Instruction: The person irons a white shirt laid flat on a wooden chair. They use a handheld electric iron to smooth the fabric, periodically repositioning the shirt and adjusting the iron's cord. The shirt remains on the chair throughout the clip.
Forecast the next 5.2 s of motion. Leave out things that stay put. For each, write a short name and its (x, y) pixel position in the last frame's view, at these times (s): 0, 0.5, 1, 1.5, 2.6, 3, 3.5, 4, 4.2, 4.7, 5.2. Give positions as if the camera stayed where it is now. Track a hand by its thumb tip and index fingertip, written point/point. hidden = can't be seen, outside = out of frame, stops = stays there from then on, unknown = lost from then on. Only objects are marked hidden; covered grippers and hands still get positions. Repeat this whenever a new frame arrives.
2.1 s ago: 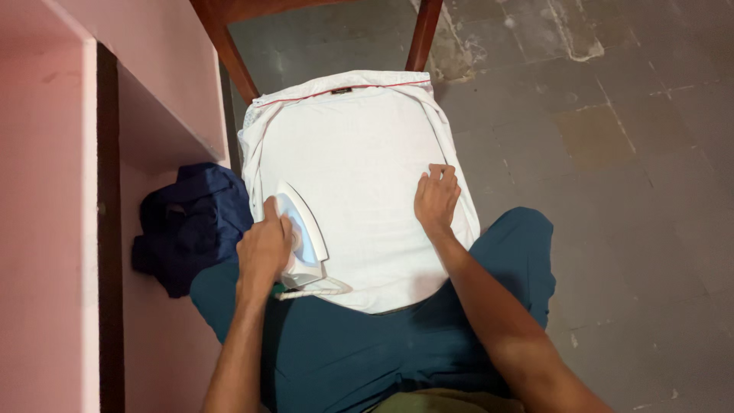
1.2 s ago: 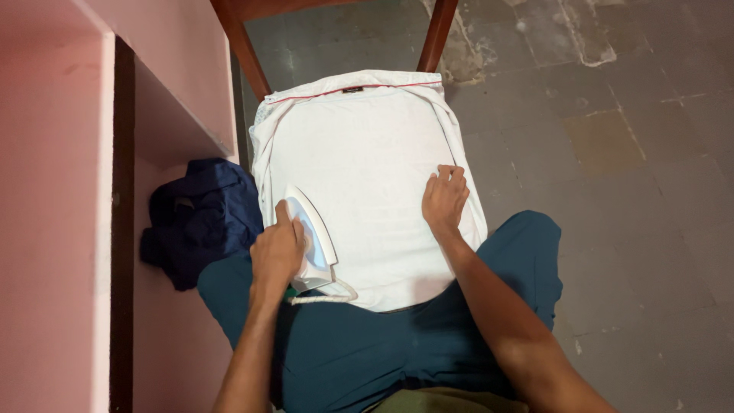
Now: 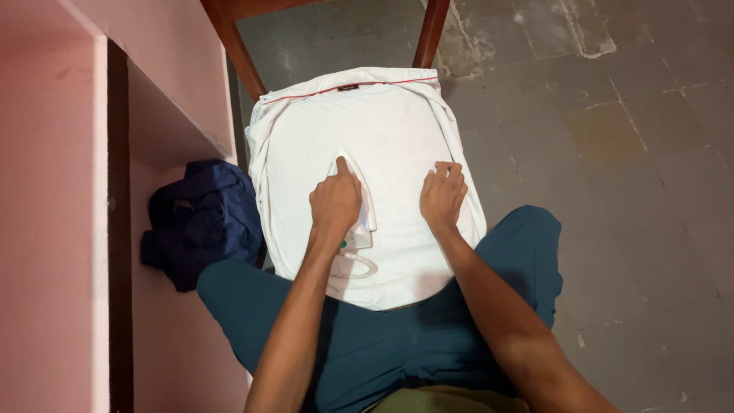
white and blue electric iron: (353, 203) (364, 216) (368, 206) (360, 215) (337, 196) (337, 195) (341, 205) (318, 203) (317, 215) (314, 207) (317, 223)
left hand: (354, 176)/(339, 163) (372, 194)/(355, 178) (375, 181)/(358, 163) (367, 196)/(351, 176) (333, 174)/(315, 157) (332, 173)/(316, 159) (342, 190)/(329, 169) (310, 185)/(295, 167) (310, 202)/(293, 183) (303, 191)/(289, 175) (307, 209)/(292, 193)
right hand: (431, 174)/(437, 165) (430, 174)/(436, 165) (430, 174)/(435, 164) (428, 172)/(433, 163) (429, 176)/(436, 163) (428, 178)/(434, 167) (426, 181)/(434, 168) (414, 193)/(430, 173) (410, 200)/(429, 174) stops

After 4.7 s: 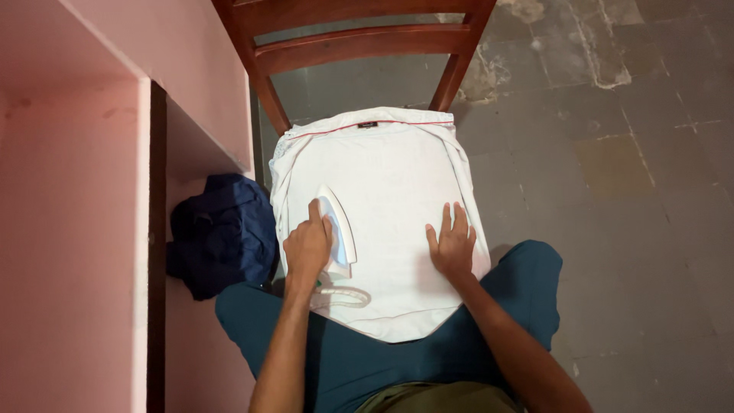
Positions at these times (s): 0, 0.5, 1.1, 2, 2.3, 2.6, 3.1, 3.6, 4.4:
white and blue electric iron: (336, 234) (339, 250) (348, 256) (352, 252) (350, 233) (349, 231) (351, 236) (346, 240) (338, 242)
left hand: (327, 219)/(314, 202) (331, 237)/(316, 220) (347, 243)/(331, 222) (352, 239)/(337, 218) (348, 217)/(335, 199) (347, 214)/(333, 196) (348, 221)/(334, 202) (343, 225)/(326, 207) (332, 228)/(318, 211)

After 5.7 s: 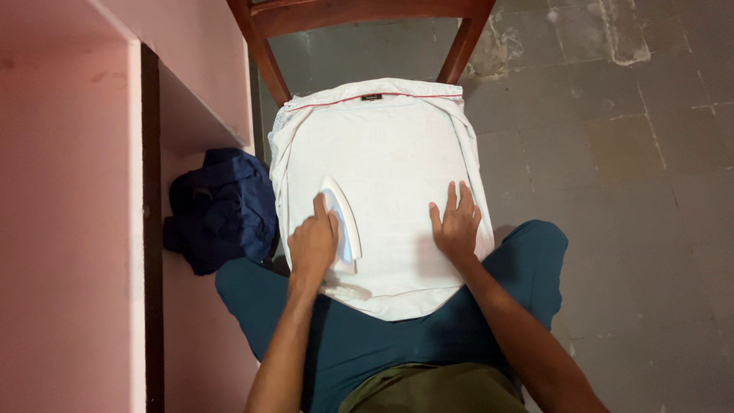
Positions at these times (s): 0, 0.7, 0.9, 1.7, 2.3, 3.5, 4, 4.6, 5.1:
white and blue electric iron: (341, 227) (346, 238) (347, 228) (266, 170) (69, 146) (79, 167) (108, 181) stops
left hand: (333, 213)/(318, 197) (342, 227)/(326, 208) (342, 214)/(327, 197) (262, 184)/(224, 166) (87, 174)/(26, 175) (124, 175)/(60, 192) (266, 188)/(250, 182) (292, 157)/(282, 155) (298, 146)/(287, 139)
right hand: (432, 207)/(453, 185) (432, 208)/(452, 187) (433, 208)/(454, 186) (433, 208)/(454, 186) (433, 207)/(454, 185) (431, 205)/(453, 184) (468, 182)/(478, 175) (456, 149)/(465, 157) (456, 138)/(460, 137)

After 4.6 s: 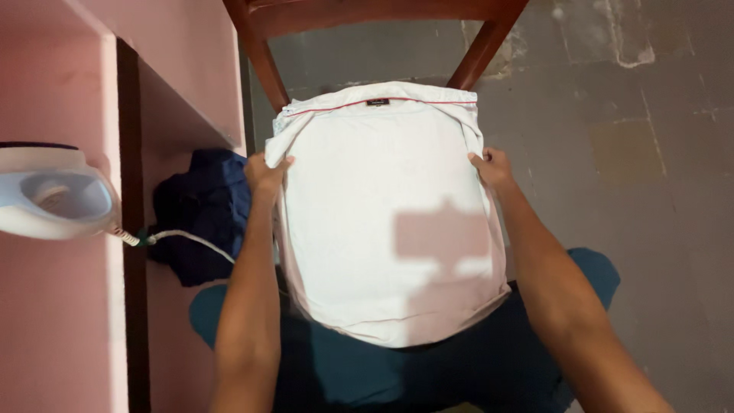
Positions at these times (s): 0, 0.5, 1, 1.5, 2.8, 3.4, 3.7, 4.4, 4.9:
white shirt with red trim: (387, 211) (392, 210) (390, 202) (392, 195) (385, 169) (375, 161) (375, 167) (382, 182) (386, 186)
left hand: (291, 161)/(279, 157) (298, 148)/(285, 140) (284, 140)/(277, 126) (287, 120)/(276, 100) (310, 87)/(307, 70) (347, 126)/(343, 115) (349, 247)/(335, 240) (315, 288)/(316, 281) (299, 234)/(300, 235)
right hand: (469, 154)/(478, 163) (470, 143)/(473, 140) (473, 117)/(483, 115) (479, 104)/(488, 100) (439, 74)/(446, 68) (432, 96)/(440, 81) (479, 220)/(484, 212) (499, 274)/(495, 270) (506, 204)/(513, 210)

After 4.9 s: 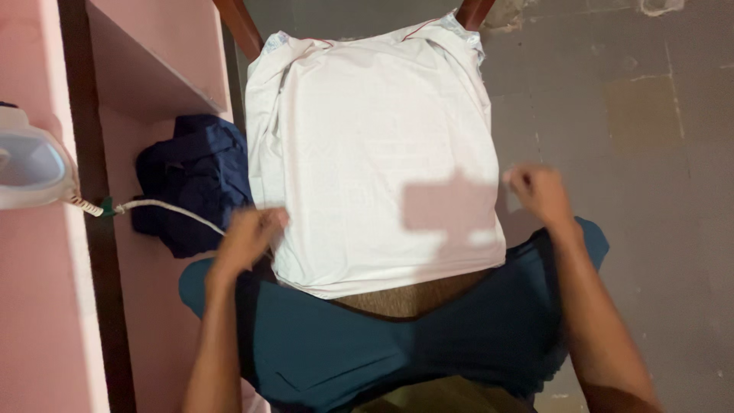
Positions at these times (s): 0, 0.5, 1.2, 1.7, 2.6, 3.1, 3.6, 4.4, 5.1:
white and blue electric iron: (31, 161) (31, 161) (31, 161) (31, 161) (31, 161) (31, 161) outside (287, 149) (307, 162)
left hand: (280, 218)/(283, 218) (282, 92)/(259, 89) (244, 86)/(225, 71) (273, 147)/(265, 142) (295, 272)/(295, 266) (287, 265)/(287, 258) (34, 173)/outside (272, 137)/(261, 149) (301, 140)/(278, 119)
right hand: (510, 177)/(516, 183) (450, 77)/(466, 68) (469, 54)/(479, 39) (471, 136)/(486, 132) (503, 253)/(497, 241) (516, 246)/(515, 245) (485, 174)/(491, 162) (437, 156)/(446, 137) (441, 161)/(447, 135)

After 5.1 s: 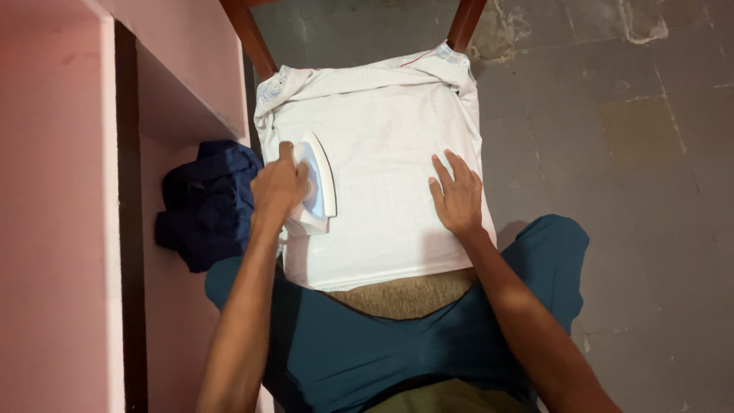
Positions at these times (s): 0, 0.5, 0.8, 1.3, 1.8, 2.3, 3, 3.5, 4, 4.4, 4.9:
white and blue electric iron: (312, 186) (301, 163) (311, 175) (309, 164) (305, 168) (317, 183) (316, 178) (317, 169) (313, 162) (321, 182) (320, 151)
left hand: (305, 165)/(287, 148) (294, 136)/(287, 118) (307, 148)/(300, 132) (302, 141)/(294, 121) (294, 138)/(289, 124) (311, 156)/(303, 138) (311, 153)/(303, 134) (311, 142)/(303, 123) (305, 133)/(297, 114) (317, 153)/(310, 133) (314, 122)/(306, 104)
right hand: (432, 182)/(436, 158) (434, 184)/(437, 161) (434, 180)/(438, 160) (438, 178)/(448, 163) (431, 187)/(447, 161) (433, 185)/(450, 161) (442, 171)/(444, 152) (445, 166)/(447, 146) (444, 170)/(445, 150) stops

